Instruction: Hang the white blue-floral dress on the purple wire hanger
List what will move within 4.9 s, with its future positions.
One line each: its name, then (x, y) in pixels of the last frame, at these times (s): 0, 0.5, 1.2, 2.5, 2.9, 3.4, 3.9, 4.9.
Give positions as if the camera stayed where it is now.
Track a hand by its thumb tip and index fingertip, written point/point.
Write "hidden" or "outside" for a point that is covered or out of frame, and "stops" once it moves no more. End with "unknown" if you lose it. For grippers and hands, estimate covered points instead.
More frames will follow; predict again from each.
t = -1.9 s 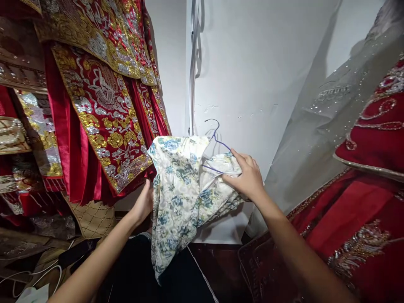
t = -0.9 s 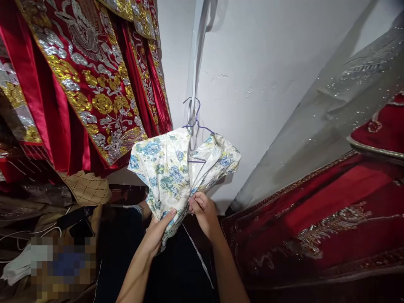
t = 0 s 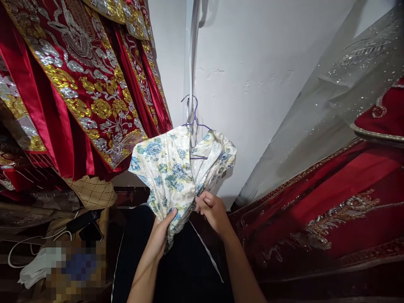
white blue-floral dress: (178, 177) (177, 176) (183, 176) (179, 175) (182, 192) (178, 217) (171, 186) (182, 183)
purple wire hanger: (190, 141) (190, 141) (190, 141) (190, 141) (190, 141) (190, 141) (184, 135) (207, 140)
left hand: (175, 208)/(167, 198) (168, 205)/(160, 198) (194, 208)/(192, 210) (128, 157)/(129, 164) (158, 169)/(159, 170) (196, 183)/(199, 181) (139, 192)/(134, 191) (157, 150)/(162, 151)
right hand: (197, 197)/(199, 207) (197, 200)/(197, 210) (202, 158)/(196, 163) (195, 187)/(191, 193) (200, 189)/(199, 201) (186, 206)/(175, 191) (203, 150)/(199, 136) (214, 169)/(208, 164)

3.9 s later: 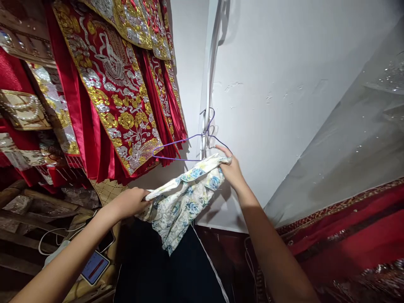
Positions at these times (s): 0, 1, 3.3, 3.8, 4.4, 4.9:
white blue-floral dress: (183, 198) (195, 196) (197, 243) (142, 236) (189, 177) (192, 185)
purple wire hanger: (199, 146) (223, 153) (179, 162) (184, 196) (204, 132) (203, 146)
left hand: (152, 199)/(147, 198) (171, 159)/(176, 160) (185, 165)/(184, 174) (177, 140)/(164, 178) (153, 176)/(167, 178) (190, 208)/(187, 200)
right hand: (219, 163)/(215, 147) (230, 184)/(224, 178) (223, 300)/(196, 233) (206, 190)/(202, 161) (226, 148)/(230, 126) (200, 184)/(192, 177)

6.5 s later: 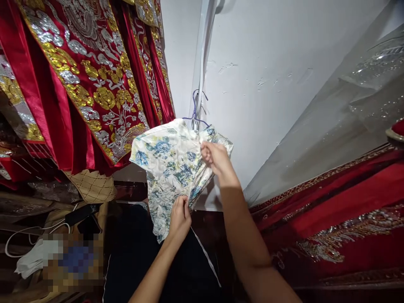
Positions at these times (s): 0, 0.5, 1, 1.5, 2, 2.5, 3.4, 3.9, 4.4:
white blue-floral dress: (177, 173) (182, 171) (172, 161) (185, 183) (193, 211) (172, 186) (185, 185) (199, 169) (194, 171)
purple wire hanger: (194, 123) (194, 123) (194, 123) (194, 123) (194, 123) (194, 123) (208, 134) (207, 117) (196, 125)
left hand: (186, 202)/(190, 203) (187, 141)/(190, 129) (118, 141)/(131, 146) (161, 177)/(165, 179) (196, 188)/(203, 183) (151, 177)/(148, 180) (170, 133)/(175, 129) (161, 116)/(161, 117) (159, 129)/(158, 129)
right hand: (202, 141)/(201, 149) (197, 134)/(194, 145) (182, 174)/(181, 184) (199, 182)/(192, 190) (195, 198)/(199, 199) (201, 150)/(197, 146) (223, 154)/(220, 137) (240, 137)/(237, 142) (248, 144)/(235, 145)

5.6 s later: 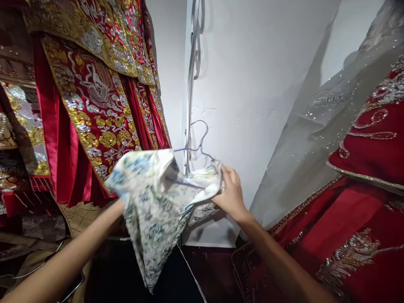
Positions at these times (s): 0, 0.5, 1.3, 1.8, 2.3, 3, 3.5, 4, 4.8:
white blue-floral dress: (163, 202) (176, 207) (173, 202) (173, 201) (172, 197) (171, 193) (172, 205) (166, 199) (184, 222)
purple wire hanger: (193, 164) (184, 163) stops
right hand: (208, 189)/(216, 163) (196, 220)/(186, 210) (187, 225)/(188, 239) (188, 231)/(189, 250) (186, 229)/(180, 243) (194, 161)/(189, 165) (192, 173)/(188, 180) (183, 214)/(182, 227) (193, 221)/(188, 234)

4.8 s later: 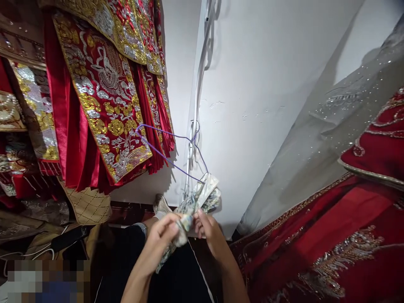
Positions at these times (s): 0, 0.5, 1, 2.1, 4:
white blue-floral dress: (189, 212) (188, 244) (185, 218) (190, 208) (190, 192)
purple wire hanger: (180, 151) (180, 151) (186, 155) (209, 159) (193, 151)
left hand: (182, 225)/(185, 228) (181, 224)/(185, 210) (158, 208)/(149, 216) (154, 182)/(150, 188) (164, 150)/(163, 149)
right hand: (198, 212)/(192, 224) (190, 223)/(189, 225) (209, 173)/(207, 160) (217, 178)/(214, 178) (234, 171)/(222, 171)

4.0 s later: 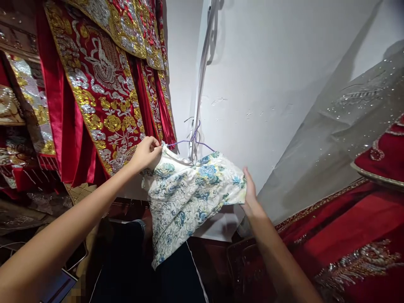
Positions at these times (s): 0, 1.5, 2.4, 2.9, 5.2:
white blue-floral dress: (186, 192) (156, 184) (167, 198) (169, 199) (177, 212)
purple wire hanger: (191, 150) (176, 138) (187, 156) stops
left hand: (161, 148)/(160, 147) (138, 168)/(147, 174) (168, 231)/(163, 215) (166, 231)/(165, 220) (142, 202)/(143, 202)
right hand: (233, 173)/(221, 172) (197, 156)/(201, 136) (195, 213)/(190, 214) (190, 219)/(193, 236) (182, 257)/(184, 275)

